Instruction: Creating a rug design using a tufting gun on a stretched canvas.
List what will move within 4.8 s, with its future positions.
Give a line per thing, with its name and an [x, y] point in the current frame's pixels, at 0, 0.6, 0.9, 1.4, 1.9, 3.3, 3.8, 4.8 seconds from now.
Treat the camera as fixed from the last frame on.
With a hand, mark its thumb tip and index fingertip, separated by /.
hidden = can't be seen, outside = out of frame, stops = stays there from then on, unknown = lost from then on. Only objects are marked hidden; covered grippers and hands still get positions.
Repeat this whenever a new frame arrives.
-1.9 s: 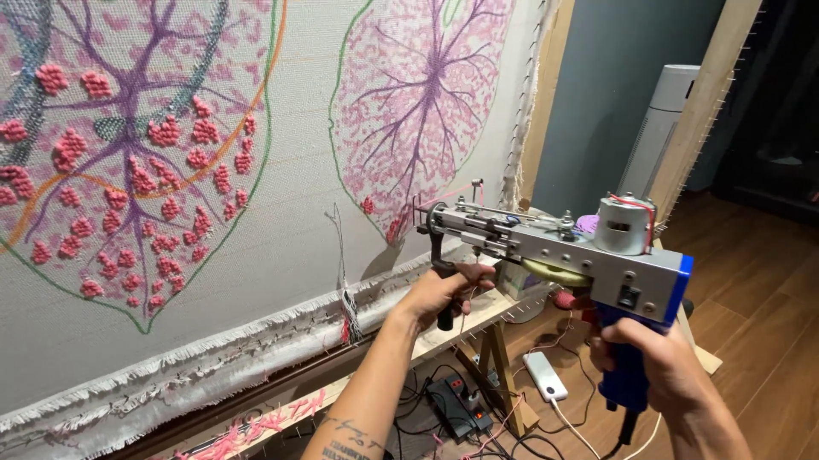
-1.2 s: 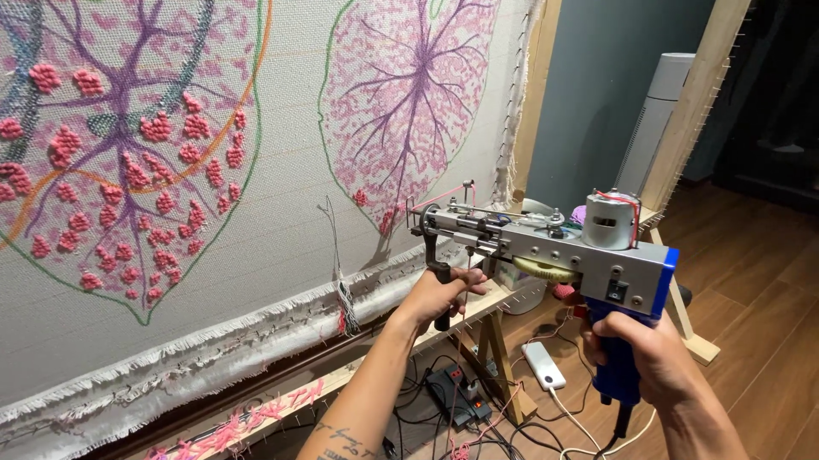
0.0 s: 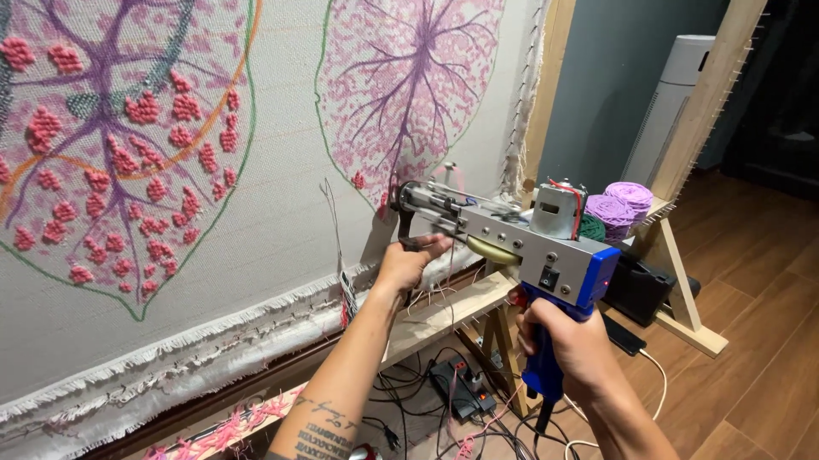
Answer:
blue and silver tufting gun: [531, 248] [596, 233] [647, 228] [676, 227] [665, 229] [591, 251] [594, 252] [567, 249]
left hand: [446, 245]/[444, 242] [481, 252]/[498, 250] [506, 239]/[518, 243] [424, 228]/[425, 198] [387, 196]/[387, 196] [393, 189]/[394, 182] [391, 188]/[385, 181] [456, 269]/[449, 266]
right hand: [530, 310]/[524, 305] [622, 309]/[608, 299] [670, 310]/[651, 293] [694, 310]/[673, 286] [686, 318]/[655, 293] [622, 322]/[604, 304] [625, 325]/[593, 300] [592, 321]/[580, 303]

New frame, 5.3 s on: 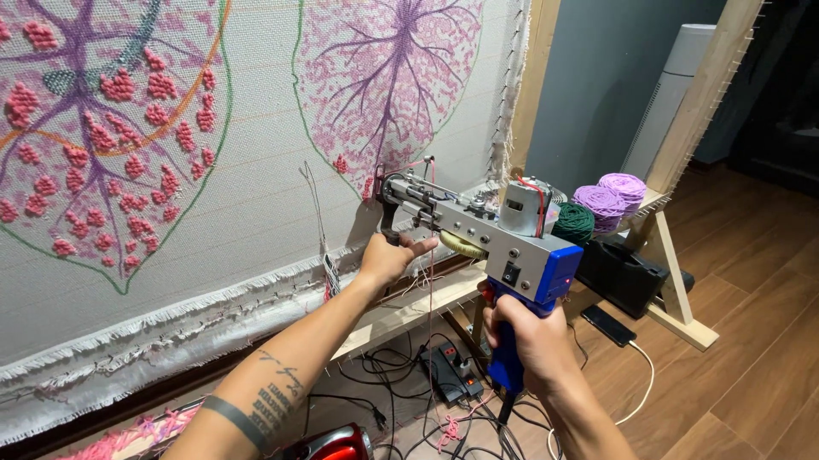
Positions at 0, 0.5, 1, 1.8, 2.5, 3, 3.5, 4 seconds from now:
blue and silver tufting gun: [499, 244] [505, 238] [570, 233] [621, 215] [592, 230] [560, 232] [556, 229] [516, 235]
left hand: [434, 242]/[406, 257] [434, 236]/[415, 249] [468, 232]/[476, 236] [376, 187]/[404, 195] [408, 221]/[412, 227] [460, 258]/[473, 255] [462, 271]/[467, 274] [444, 241]/[447, 247]
right hand: [498, 300]/[492, 297] [499, 297]/[497, 296] [587, 304]/[570, 283] [643, 296]/[615, 271] [621, 299]/[605, 270] [584, 301]/[564, 271] [580, 301]/[558, 271] [529, 299]/[520, 283]

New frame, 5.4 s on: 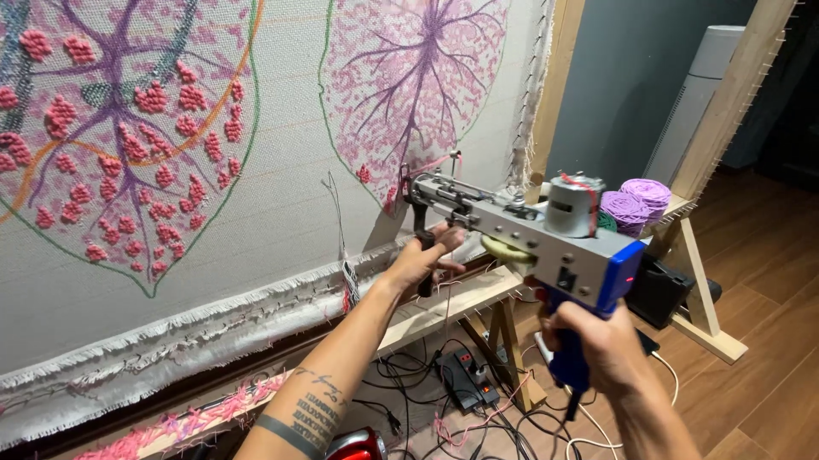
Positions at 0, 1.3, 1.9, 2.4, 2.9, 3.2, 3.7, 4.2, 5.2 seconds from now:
blue and silver tufting gun: [543, 247] [609, 238] [574, 238] [523, 247] [522, 242] [569, 236] [641, 236] [639, 246] [633, 245]
left hand: [455, 235]/[453, 226] [496, 245]/[509, 246] [480, 256]/[488, 260] [458, 238]/[458, 237] [459, 230]/[460, 226] [468, 238]/[479, 225] [503, 245]/[518, 248] [502, 238]/[517, 237] [494, 255]/[508, 257]
right hand: [556, 312]/[548, 302] [635, 315]/[612, 289] [597, 309]/[582, 290] [532, 304]/[529, 301] [532, 298]/[525, 291] [589, 307]/[576, 291] [665, 314]/[629, 286] [651, 309]/[626, 293] [647, 315]/[624, 294]

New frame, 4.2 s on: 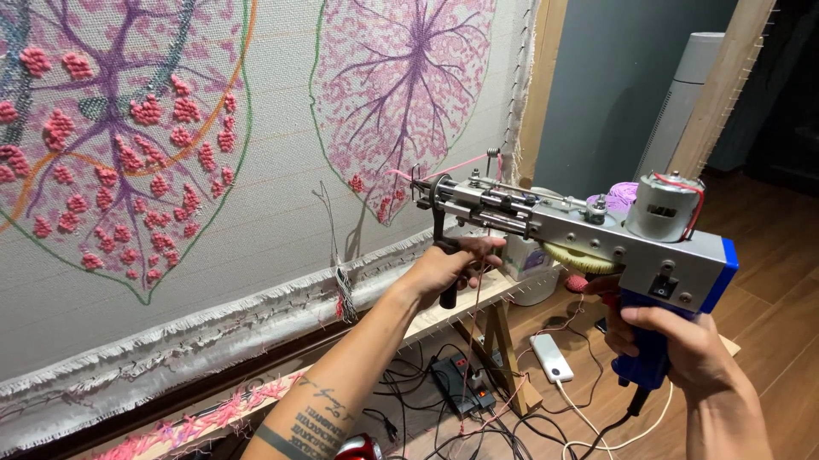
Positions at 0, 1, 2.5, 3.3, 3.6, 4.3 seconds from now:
blue and silver tufting gun: [621, 250] [615, 250] [514, 252] [600, 244] [622, 236] [611, 249]
left hand: [487, 245]/[503, 244] [480, 263]/[495, 263] [441, 243]/[448, 247] [487, 242]/[499, 243] [490, 236]/[503, 242] [414, 219]/[408, 223]
right hand: [634, 313]/[610, 298] [630, 320]/[608, 299] [519, 311]/[504, 303] [619, 312]/[612, 301] [640, 309]/[625, 284] [637, 319]/[603, 279]

